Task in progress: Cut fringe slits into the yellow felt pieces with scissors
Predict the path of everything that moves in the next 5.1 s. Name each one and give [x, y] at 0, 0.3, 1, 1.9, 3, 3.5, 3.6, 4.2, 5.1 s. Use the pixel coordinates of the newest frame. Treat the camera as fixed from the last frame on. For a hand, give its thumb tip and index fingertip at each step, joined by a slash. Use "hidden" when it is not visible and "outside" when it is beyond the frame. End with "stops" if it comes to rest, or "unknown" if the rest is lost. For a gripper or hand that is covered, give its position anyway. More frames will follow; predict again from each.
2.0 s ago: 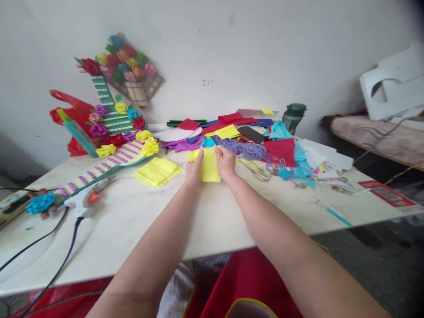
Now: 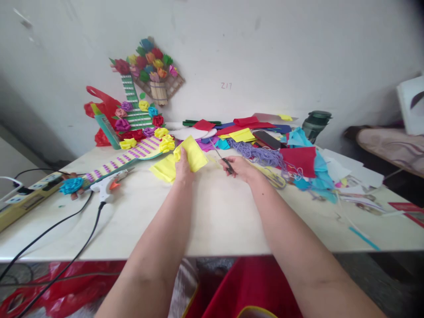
black-handled scissors: [225, 163] [223, 166] [220, 169] stops
left hand: [182, 147]/[185, 148] [180, 148]/[182, 148] [176, 149]/[178, 150] [176, 149]/[178, 151] [175, 149]/[176, 152] [177, 149]/[178, 151] [178, 149]/[178, 151] stops
right hand: [220, 162]/[221, 164] [220, 164]/[219, 170] [217, 170]/[215, 174] stops

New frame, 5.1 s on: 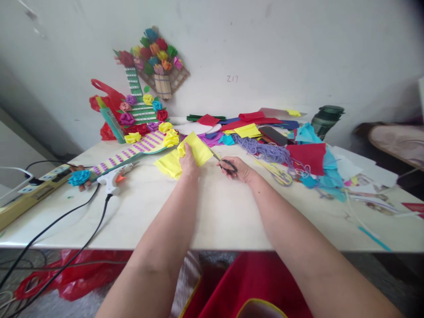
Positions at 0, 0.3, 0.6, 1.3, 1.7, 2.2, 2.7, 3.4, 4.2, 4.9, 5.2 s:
left hand: [184, 143]/[185, 145] [185, 143]/[186, 145] [186, 143]/[186, 145] [187, 144]/[187, 146] [187, 143]/[187, 146] [187, 144]/[188, 146] [187, 143]/[187, 146] [191, 144]/[192, 145] [192, 143]/[193, 146] stops

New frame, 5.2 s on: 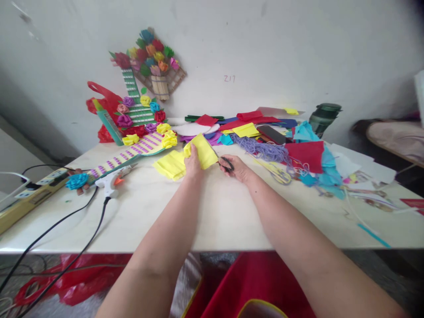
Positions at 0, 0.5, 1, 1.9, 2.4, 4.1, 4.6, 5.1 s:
yellow felt piece: [203, 151] [203, 151] [203, 151] [205, 152] [207, 152] [210, 153] [212, 154] [213, 155]
left hand: [193, 144]/[194, 147] [192, 144]/[194, 147] [193, 144]/[194, 147] [196, 145]/[198, 148] [197, 145]/[201, 146] [201, 145]/[203, 147] [203, 145]/[207, 147] [206, 146]/[209, 147]
right hand: [218, 161]/[220, 164] [216, 162]/[220, 164] [219, 159]/[220, 165] [217, 160]/[222, 163] [220, 156]/[223, 163] [218, 157]/[223, 161] [222, 155]/[224, 162] [223, 154]/[226, 161]

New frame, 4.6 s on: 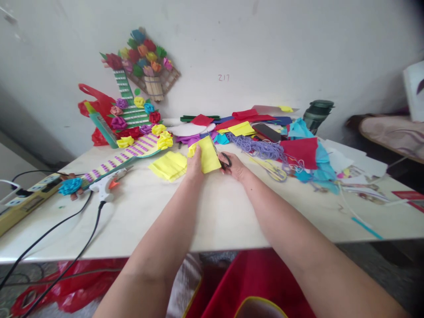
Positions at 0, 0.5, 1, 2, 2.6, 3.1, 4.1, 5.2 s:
black-handled scissors: [223, 159] [225, 158] [223, 159] [224, 157] [229, 154] [225, 158] [225, 168] [225, 168]
left hand: [199, 145]/[202, 147] [201, 146]/[204, 147] [201, 146]/[204, 147] [203, 146]/[206, 147] [204, 147]/[207, 149] [200, 148]/[198, 144] [214, 153]/[213, 151] [200, 145]/[200, 151]
right hand: [218, 154]/[220, 161] [219, 153]/[221, 161] [217, 153]/[220, 160] [218, 152]/[221, 158] [228, 150]/[222, 157] [221, 162]/[225, 161] [223, 152]/[226, 155] [229, 148]/[225, 151]

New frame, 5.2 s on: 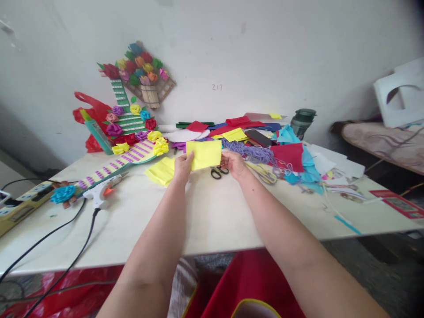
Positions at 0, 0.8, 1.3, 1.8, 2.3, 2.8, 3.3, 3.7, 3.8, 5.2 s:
yellow felt piece: [204, 155] [207, 158] [208, 161] [214, 149] [209, 158] [209, 160] stops
yellow felt piece: hidden hidden hidden hidden [172, 157] [173, 166] [172, 165] [174, 167] [179, 167] [175, 166]
right hand: [223, 154]/[219, 156] [219, 158]/[221, 143] [219, 158]/[213, 154] [223, 154]/[220, 155] [222, 162]/[216, 154] [221, 162]/[216, 156] stops

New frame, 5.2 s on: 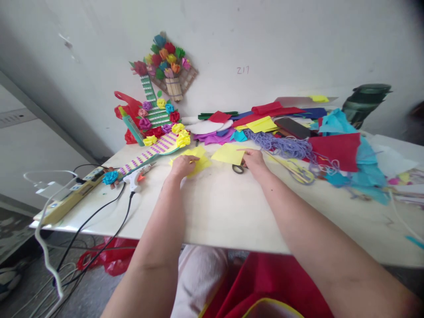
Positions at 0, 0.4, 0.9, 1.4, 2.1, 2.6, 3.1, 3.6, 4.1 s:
yellow felt piece: [229, 155] [229, 154] [229, 155] [230, 155] [230, 154] [230, 151] [233, 146] [235, 145] [235, 134]
yellow felt piece: [196, 157] [196, 157] [197, 157] [196, 158] [196, 160] [186, 159] stops
left hand: [192, 163]/[198, 160] [199, 165]/[197, 163] [197, 164]/[196, 162] [195, 165]/[196, 163] [197, 160]/[192, 150] [204, 162]/[203, 156] [208, 165]/[206, 156] [207, 163]/[206, 157] [222, 143]/[223, 146]
right hand: [241, 156]/[236, 151] [242, 156]/[236, 151] [243, 156]/[236, 151] [243, 157]/[236, 151] [243, 157]/[237, 151] [243, 155]/[238, 148] [233, 164]/[236, 146] [239, 161]/[239, 142] [242, 147]/[241, 134]

